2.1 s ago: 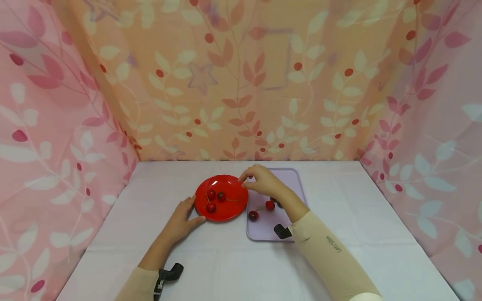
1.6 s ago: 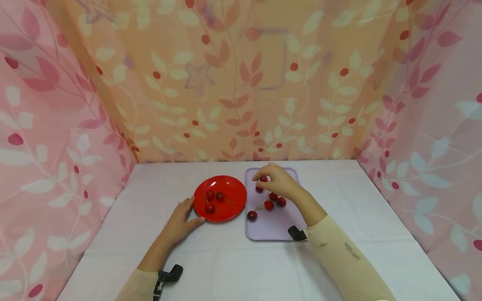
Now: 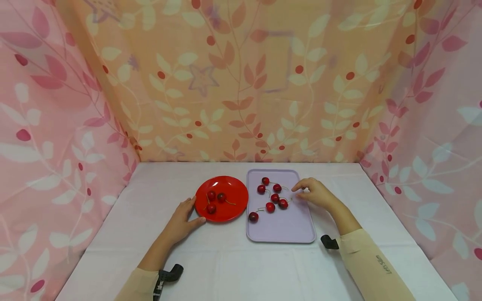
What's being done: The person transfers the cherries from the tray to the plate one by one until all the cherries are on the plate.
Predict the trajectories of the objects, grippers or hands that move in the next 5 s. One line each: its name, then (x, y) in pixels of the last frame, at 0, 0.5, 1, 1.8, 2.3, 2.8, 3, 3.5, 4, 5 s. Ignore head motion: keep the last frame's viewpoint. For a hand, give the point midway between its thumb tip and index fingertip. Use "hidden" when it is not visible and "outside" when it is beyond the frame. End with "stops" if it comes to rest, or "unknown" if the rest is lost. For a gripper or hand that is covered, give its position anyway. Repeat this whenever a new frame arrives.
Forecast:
red cherry with stem: (283, 204) (283, 204) (283, 203) (283, 200) (282, 192) (274, 184) (268, 181) (250, 181) (235, 187) (223, 201)
right hand: (295, 194) (294, 199) (291, 201) (294, 198) (293, 192) (285, 183) (279, 180) (260, 177) (244, 182) (230, 196)

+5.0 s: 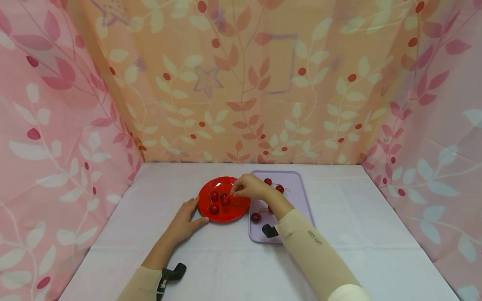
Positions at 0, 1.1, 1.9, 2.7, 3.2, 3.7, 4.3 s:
right hand: (232, 196) (230, 197) (244, 193) (260, 204) (263, 210) stops

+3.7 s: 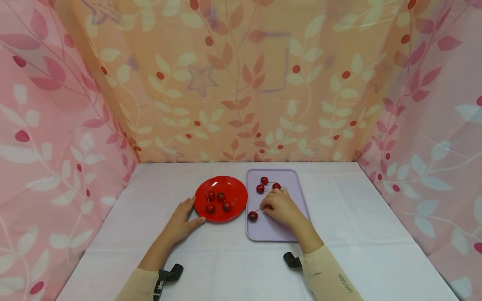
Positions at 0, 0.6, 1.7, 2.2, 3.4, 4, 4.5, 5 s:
dark red cherry with stem: (252, 216) (253, 216) (253, 215) (250, 210) (231, 184) (221, 184) (218, 189) (221, 199)
right hand: (262, 210) (262, 211) (265, 207) (262, 203) (242, 177) (232, 178) (229, 183) (229, 187)

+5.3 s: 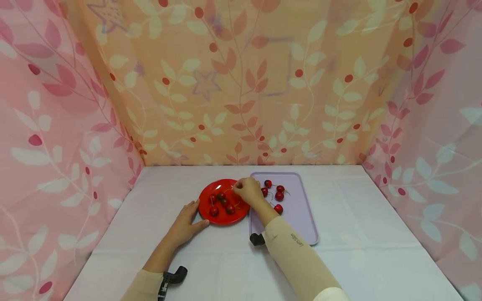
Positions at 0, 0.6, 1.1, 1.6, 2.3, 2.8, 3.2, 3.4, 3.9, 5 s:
right hand: (232, 189) (233, 185) (247, 179) (262, 177) (282, 177) (287, 183) (287, 188) (286, 190) (285, 191) (281, 182)

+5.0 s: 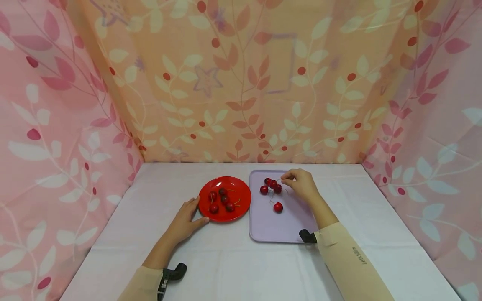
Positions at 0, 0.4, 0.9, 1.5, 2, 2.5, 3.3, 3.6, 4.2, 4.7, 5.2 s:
red cherry with stem: (273, 184) (266, 181) (254, 180) (241, 186) (236, 190) (230, 195) stops
right hand: (282, 180) (274, 177) (262, 177) (248, 180) (241, 185) (236, 189) (237, 189) (241, 188) (258, 190) (272, 190) (281, 193)

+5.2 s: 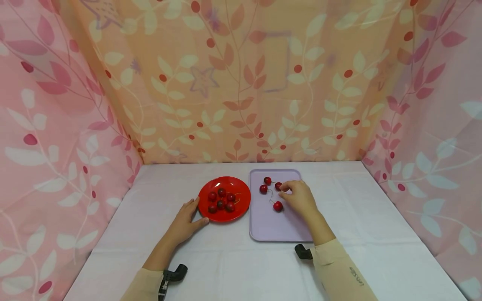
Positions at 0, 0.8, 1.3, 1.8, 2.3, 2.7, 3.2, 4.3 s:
red cherry with stem: (278, 186) (278, 186) (279, 186) (276, 188) (277, 187) (275, 182) (270, 179) (248, 181)
right hand: (280, 192) (282, 194) (284, 195) (286, 194) (286, 191) (285, 186) (280, 182) (257, 180)

